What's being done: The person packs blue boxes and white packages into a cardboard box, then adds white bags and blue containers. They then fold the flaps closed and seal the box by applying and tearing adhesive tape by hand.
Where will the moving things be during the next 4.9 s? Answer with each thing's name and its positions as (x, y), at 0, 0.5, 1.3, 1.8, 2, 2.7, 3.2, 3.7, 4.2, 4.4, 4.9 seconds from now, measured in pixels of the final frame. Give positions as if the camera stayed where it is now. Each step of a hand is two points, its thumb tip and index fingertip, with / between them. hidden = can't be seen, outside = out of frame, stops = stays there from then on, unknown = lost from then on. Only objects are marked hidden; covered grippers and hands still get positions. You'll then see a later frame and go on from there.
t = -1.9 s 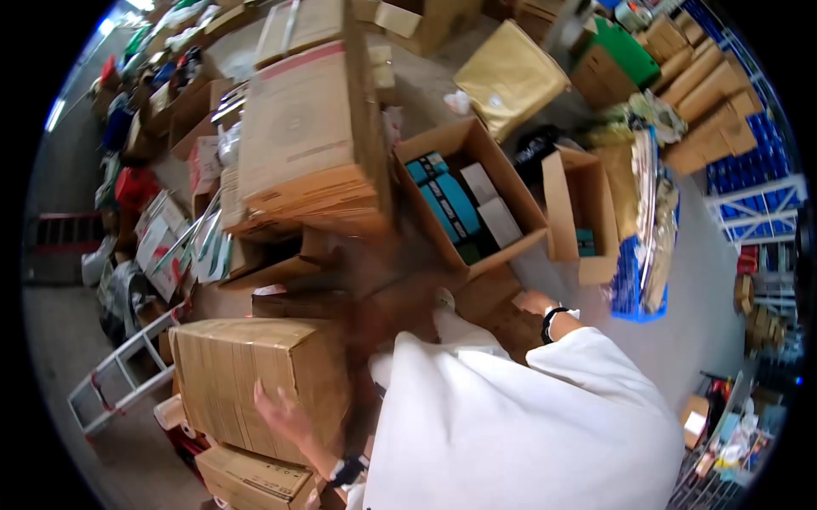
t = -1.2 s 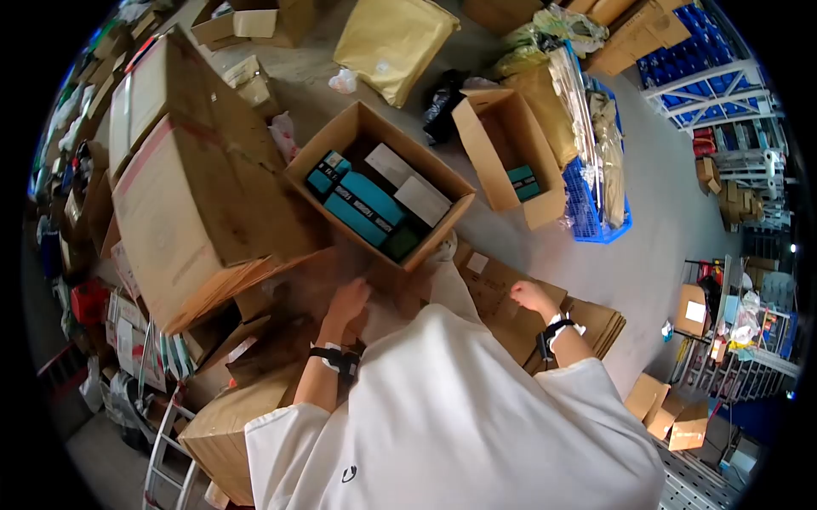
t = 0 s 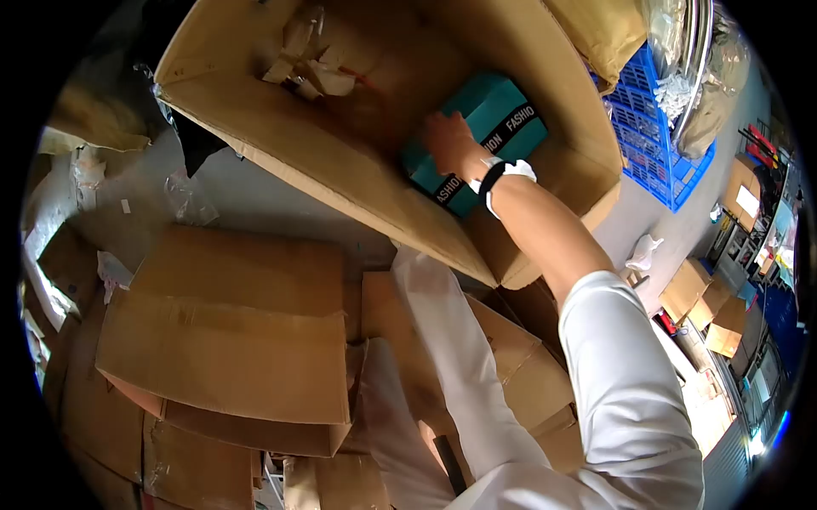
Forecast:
teal box with black FASHION tape: (475, 140) (473, 143) (476, 145) (494, 170) (417, 278) (202, 491) (185, 385) (192, 343) (178, 369) stops
left hand: (346, 426)/(350, 422) (361, 405)/(366, 402) (376, 416)/(381, 412) (410, 504)/(414, 498) (379, 496)/(381, 491) (280, 413)/(292, 400) (276, 392)/(291, 378) (273, 394)/(290, 378) (271, 456)/(271, 452) (261, 441)/(262, 438) (242, 438)/(240, 430)
right hand: (438, 157)/(432, 141) (429, 169)/(423, 136) (440, 197)/(413, 150) (486, 232)/(408, 180) (485, 390)/(364, 367) outside (154, 394)/(138, 354) (168, 350)/(168, 309) (209, 405)/(187, 389) (208, 390)/(205, 373) (197, 398)/(187, 385)

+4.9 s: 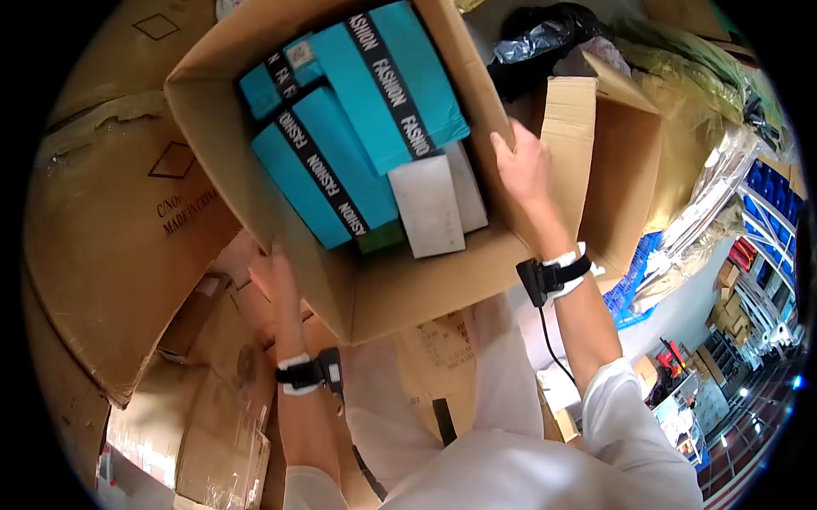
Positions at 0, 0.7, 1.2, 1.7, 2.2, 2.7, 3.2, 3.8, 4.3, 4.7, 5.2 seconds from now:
open cardboard packing box: (364, 153) (383, 155) (385, 164) (386, 165) (383, 164) (383, 174) (385, 162) (387, 168) (389, 173) (385, 177) (384, 178)
small white wrapped box: (426, 207) (469, 177) (469, 186) (459, 191) (452, 195) (442, 202) (436, 223) (415, 236) (407, 232) (392, 238) (398, 236)
small white wrapped box: (467, 189) hidden hidden hidden (443, 195) hidden hidden hidden hidden hidden hidden
right hand: (499, 134)/(505, 120) (467, 239)/(457, 222) (463, 195)/(498, 156) (453, 196)/(474, 165) (453, 198)/(466, 172) (447, 194)/(452, 181) (451, 214)/(448, 218) (424, 248)/(423, 268) (449, 218)/(470, 194) (421, 228)/(434, 209) (443, 223)/(437, 199)

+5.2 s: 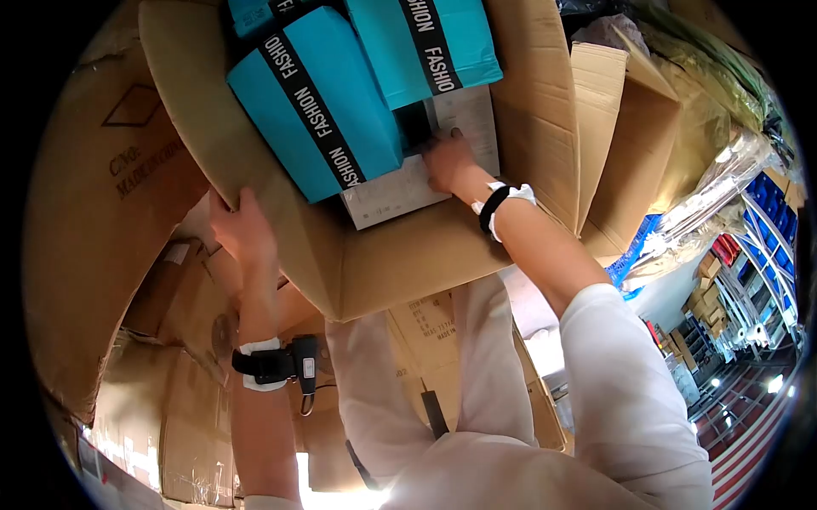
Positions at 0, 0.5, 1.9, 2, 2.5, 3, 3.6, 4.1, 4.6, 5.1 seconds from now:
small white wrapped box: (394, 191) (394, 191) (394, 191) (394, 191) (369, 200) (402, 197) (439, 161) (437, 158) (418, 147) (412, 127)
right hand: (437, 181)/(431, 153) (431, 145)/(425, 137) (447, 135)/(430, 124) (446, 131)/(426, 121) (418, 188)/(414, 150) (437, 189)/(445, 168) (418, 155)/(452, 126) (431, 175)/(459, 150) (401, 143)/(429, 116) (414, 138)/(435, 119)

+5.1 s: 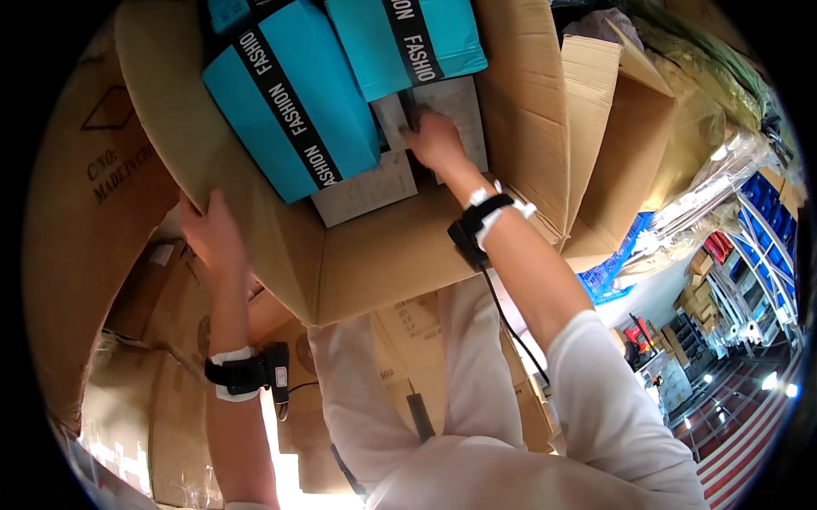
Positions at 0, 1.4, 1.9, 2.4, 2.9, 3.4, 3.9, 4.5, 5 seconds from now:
open cardboard packing box: (351, 130) (347, 136) (354, 133) (340, 107) (339, 72) (329, 73) (353, 59) (316, 33) hidden
left hand: (215, 187)/(197, 176) (214, 188)/(197, 173) (214, 186)/(197, 172) (213, 192)/(200, 178) (221, 195)/(209, 173) (224, 193)/(213, 178) (226, 192)/(209, 183) (181, 155)/(190, 158) unknown
right hand: (394, 133)/(417, 114) (403, 140)/(407, 129) (409, 126)/(418, 126) (438, 155)/(437, 146) (539, 152)/(580, 125) (406, 57)/(401, 65) (546, 140)/(574, 109) (538, 46)/(547, 62) unknown

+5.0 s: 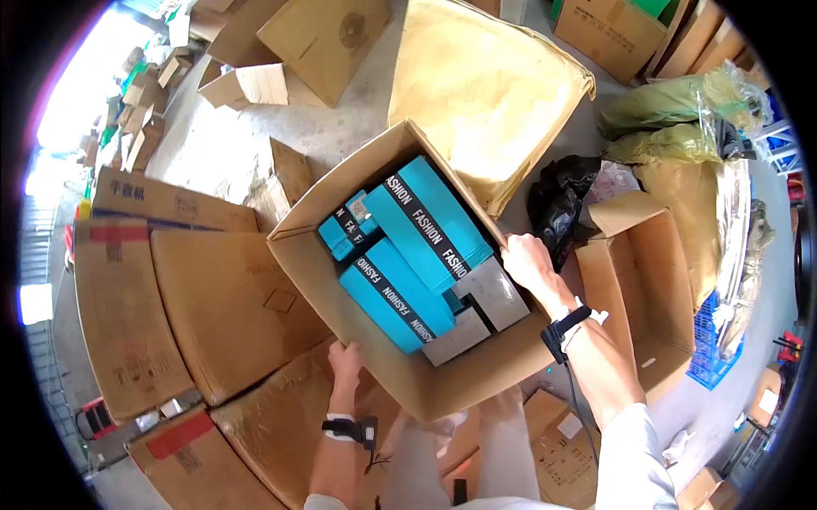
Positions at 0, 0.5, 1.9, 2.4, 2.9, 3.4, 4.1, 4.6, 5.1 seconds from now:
open cardboard packing box: (415, 270) (413, 248) (343, 106) (343, 118) (346, 122) (357, 122) stops
large flat yellow package: (483, 96) (483, 96) (483, 96) (483, 96) (505, 87) (440, 92) (473, 111) (516, 257) (579, 221)
left hand: (352, 335)/(356, 339) (351, 303)/(353, 305) (283, 123)/(281, 130) (273, 131)/(274, 132) (275, 134)/(276, 134) (266, 136)/(262, 129) (226, 222)/(232, 219) (227, 218)/(234, 216) (240, 234)/(242, 240)
right hand: (503, 248)/(512, 250) (499, 217)/(508, 215) (381, 89)/(388, 99) (359, 93)/(379, 100) (518, 64)/(549, 63) (391, 96)/(413, 79) (419, 101)/(448, 102) (505, 238)/(536, 244) (657, 190)/(664, 212)

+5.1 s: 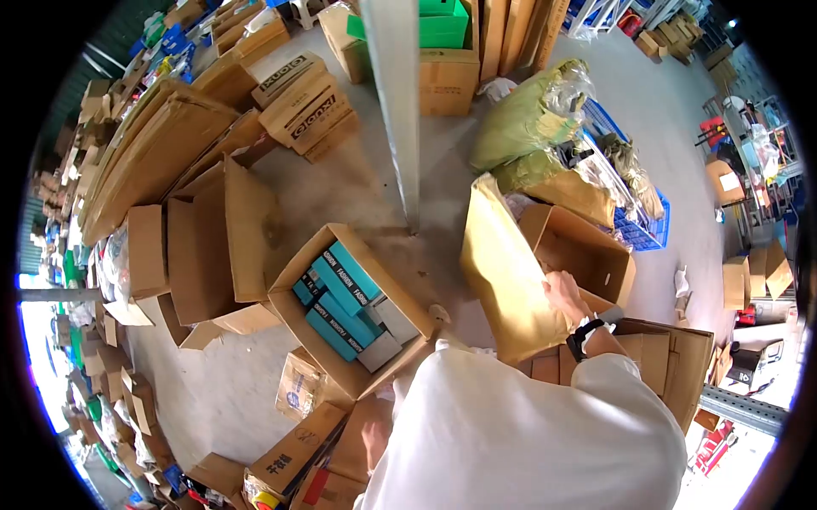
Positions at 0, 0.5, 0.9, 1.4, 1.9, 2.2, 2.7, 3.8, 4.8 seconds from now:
open cardboard packing box: (351, 310) (351, 310) (351, 310) (343, 310) (315, 272) (304, 217) (298, 204) (264, 210) (264, 210)
large flat yellow package: (511, 274) (502, 222) (515, 229) stops
white plastic bag package: (117, 261) (117, 261) (117, 261) (117, 261) (117, 261) (117, 261) (117, 261) (117, 261) (80, 283)
left hand: (382, 422)/(384, 423) (350, 428)/(352, 424) (379, 450)/(379, 446) (331, 367)/(328, 363) (300, 332)/(300, 330) (283, 269)/(284, 271) (301, 274)/(300, 272) (179, 355)/(182, 353) (75, 303)/(73, 296)
right hand: (543, 282)/(550, 285) (539, 245)/(543, 240) (475, 283)/(479, 272) (379, 284)/(393, 284) (372, 244)/(382, 240) (357, 200)/(365, 199) (375, 211)/(378, 210) (126, 253)/(124, 248) (126, 300)/(134, 295)

